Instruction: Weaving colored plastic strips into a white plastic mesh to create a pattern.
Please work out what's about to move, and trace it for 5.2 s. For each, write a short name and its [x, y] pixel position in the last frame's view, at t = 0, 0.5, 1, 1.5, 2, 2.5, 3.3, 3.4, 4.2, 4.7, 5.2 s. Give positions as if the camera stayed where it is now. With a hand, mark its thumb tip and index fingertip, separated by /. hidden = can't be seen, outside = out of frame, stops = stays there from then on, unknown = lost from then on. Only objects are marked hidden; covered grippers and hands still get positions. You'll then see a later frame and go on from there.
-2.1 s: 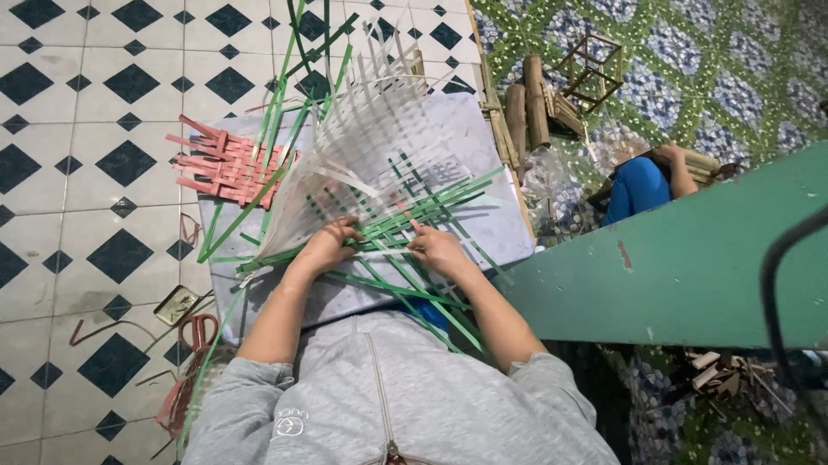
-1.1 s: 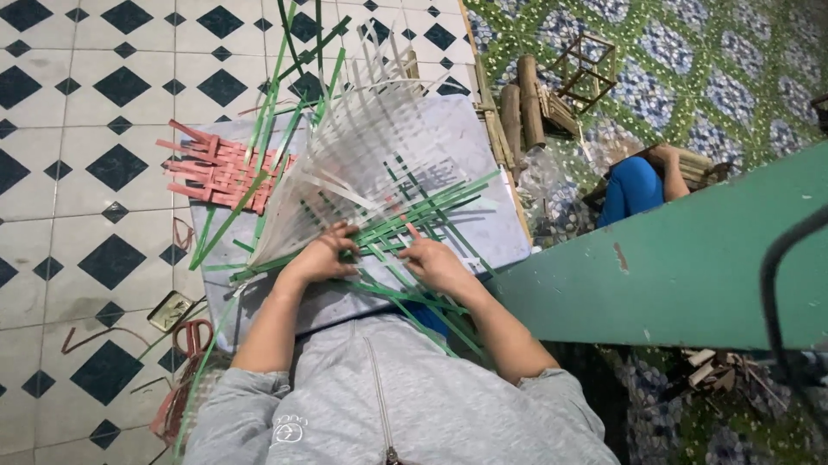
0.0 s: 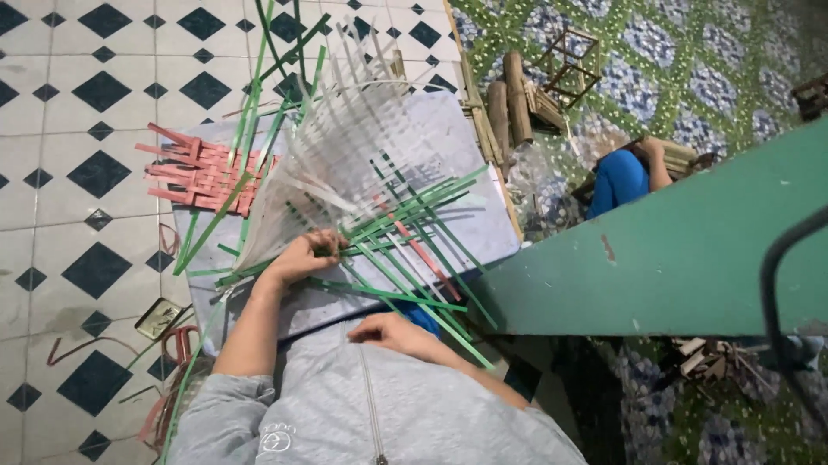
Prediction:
white plastic mesh woven with green strips: [347, 168] [347, 168] [341, 170] [336, 170] [329, 173] [329, 171] [334, 175] stops
left hand: [343, 263]/[340, 260] [345, 258]/[343, 254] [357, 282]/[358, 278] [325, 289]/[335, 241] [332, 287]/[329, 270] [351, 278]/[345, 271] [354, 261]/[346, 259] [355, 259]/[347, 258] [357, 262]/[348, 263] [356, 269]/[347, 264] [355, 271]/[349, 262]
right hand: [362, 347]/[351, 339] [372, 339]/[369, 309] [366, 301]/[374, 261] [382, 281]/[377, 278] [386, 274]/[381, 273] [375, 278]/[370, 271] [382, 298]/[383, 287] [382, 296]/[386, 287] [381, 291]/[377, 267] [376, 326]/[363, 315] [431, 364]/[412, 337]

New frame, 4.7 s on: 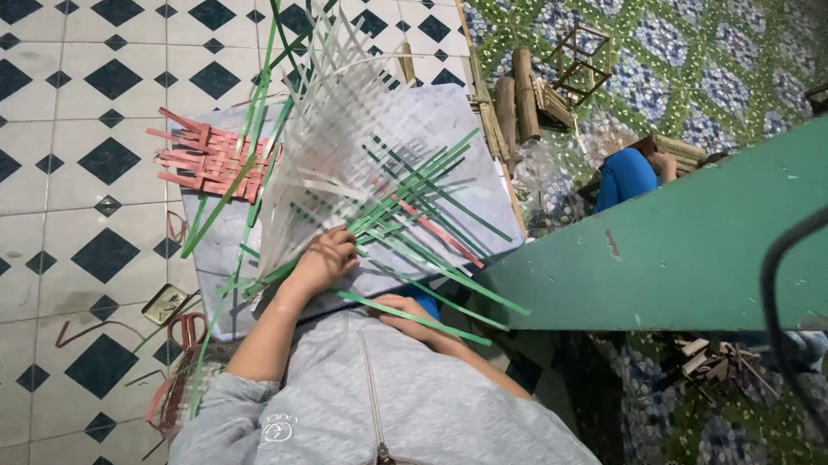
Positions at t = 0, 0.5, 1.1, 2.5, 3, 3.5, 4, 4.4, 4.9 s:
left hand: [359, 263]/[350, 258] [358, 265]/[353, 256] [359, 264]/[359, 254] [369, 247]/[366, 242] [362, 252]/[364, 242] [357, 251]/[362, 227] [356, 252]/[347, 224] [352, 255]/[353, 226] [345, 251]/[353, 229]
right hand: [378, 320]/[366, 308] [432, 359]/[414, 332] [374, 267]/[363, 267] [397, 240]/[388, 238] [388, 241]/[382, 237] [378, 268]/[379, 234] [373, 264]/[373, 237] [367, 273]/[367, 238] [369, 274]/[366, 240]

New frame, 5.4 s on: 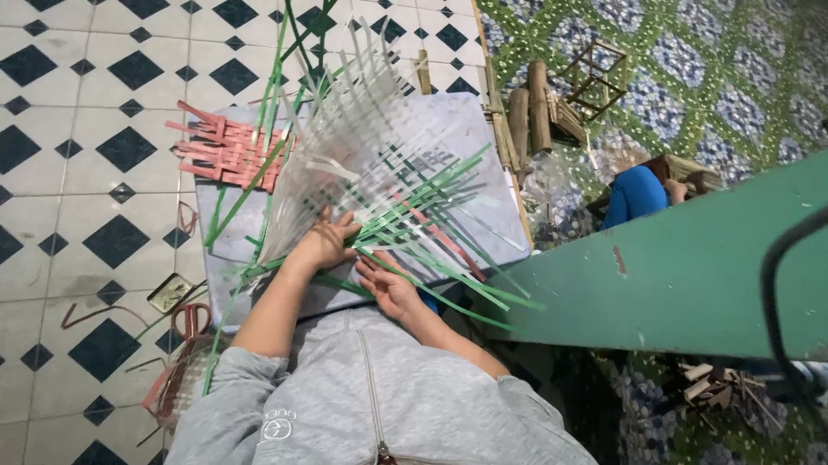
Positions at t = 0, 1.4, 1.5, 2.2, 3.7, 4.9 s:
left hand: [354, 253]/[359, 226] [354, 252]/[354, 233] [357, 256]/[354, 235] [363, 249]/[348, 240] [387, 245]/[388, 242] [396, 248]/[396, 241]
right hand: [373, 274]/[375, 249] [373, 263]/[369, 251] [373, 263]/[370, 251] [374, 261]/[368, 247] [392, 279]/[400, 259] [435, 268]/[425, 263]

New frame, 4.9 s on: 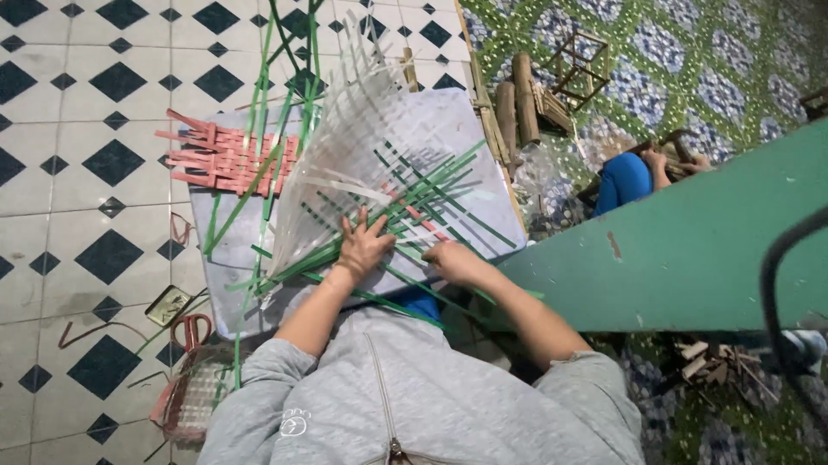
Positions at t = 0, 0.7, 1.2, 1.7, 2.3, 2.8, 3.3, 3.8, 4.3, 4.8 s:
left hand: [393, 246]/[392, 239] [395, 236]/[386, 236] [396, 240]/[385, 236] [396, 241]/[384, 235] [402, 244]/[396, 230] [395, 239]/[405, 225] [403, 242]/[403, 224] [411, 247]/[402, 224] [401, 234]/[400, 226] [395, 243]/[390, 211]
right hand: [433, 264]/[422, 259] [400, 243]/[400, 235] [406, 238]/[409, 237] [400, 242]/[410, 229] [448, 253]/[442, 238] [445, 248]/[439, 225] [434, 247]/[437, 224] [446, 247]/[440, 222] [444, 264]/[434, 239] [423, 262]/[418, 243]

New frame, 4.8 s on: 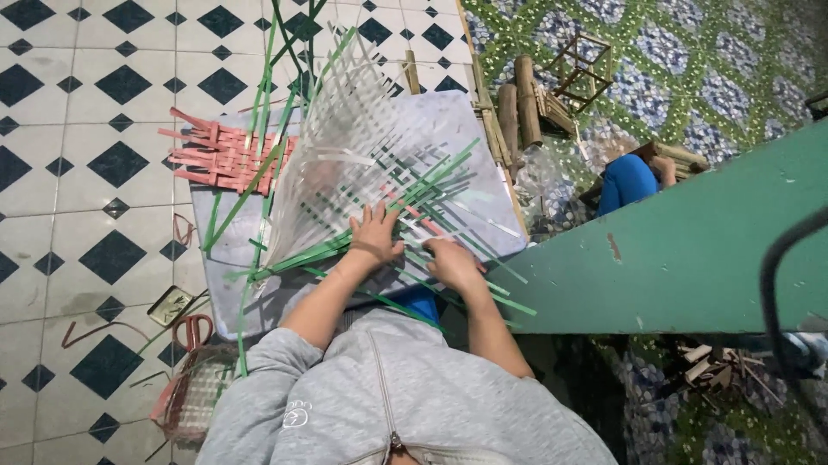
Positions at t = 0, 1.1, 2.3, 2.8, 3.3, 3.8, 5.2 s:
left hand: [402, 245]/[396, 213] [378, 252]/[371, 222] [382, 247]/[371, 243] [379, 249]/[372, 246] [381, 245]/[384, 241] [383, 237]/[382, 236] [373, 234]/[377, 232]
right hand: [429, 264]/[424, 246] [407, 248]/[401, 238] [405, 247]/[402, 239] [400, 256]/[399, 244] [403, 252]/[401, 244] [403, 254]/[402, 246] [395, 241]/[395, 239]

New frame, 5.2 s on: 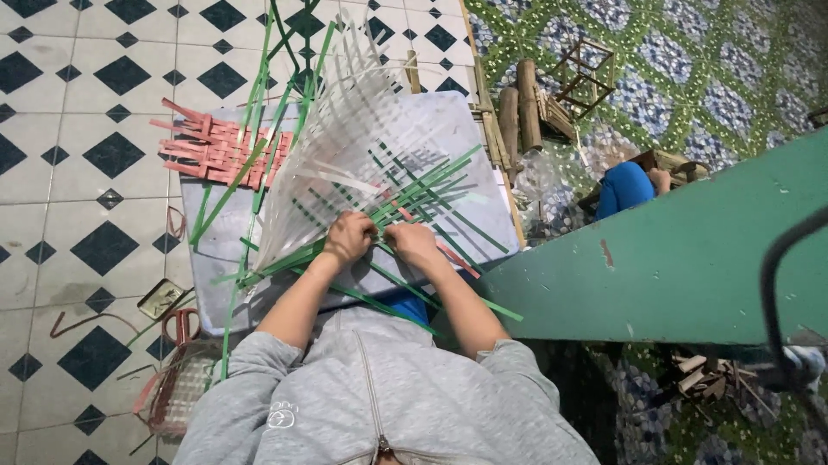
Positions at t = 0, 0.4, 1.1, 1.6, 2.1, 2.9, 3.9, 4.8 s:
left hand: [369, 235]/[373, 232] [375, 236]/[373, 233] [378, 233]/[376, 230] [381, 236]/[376, 231] [380, 236]/[376, 233] [375, 232]/[375, 235] [391, 234]/[372, 202] [379, 233]/[371, 205]
right hand: [390, 243]/[391, 240] [391, 240]/[389, 238] [404, 244]/[402, 231] [409, 238]/[410, 243] [412, 240]/[414, 248] [423, 239]/[422, 234] [421, 223]/[421, 219] [417, 223]/[419, 217]

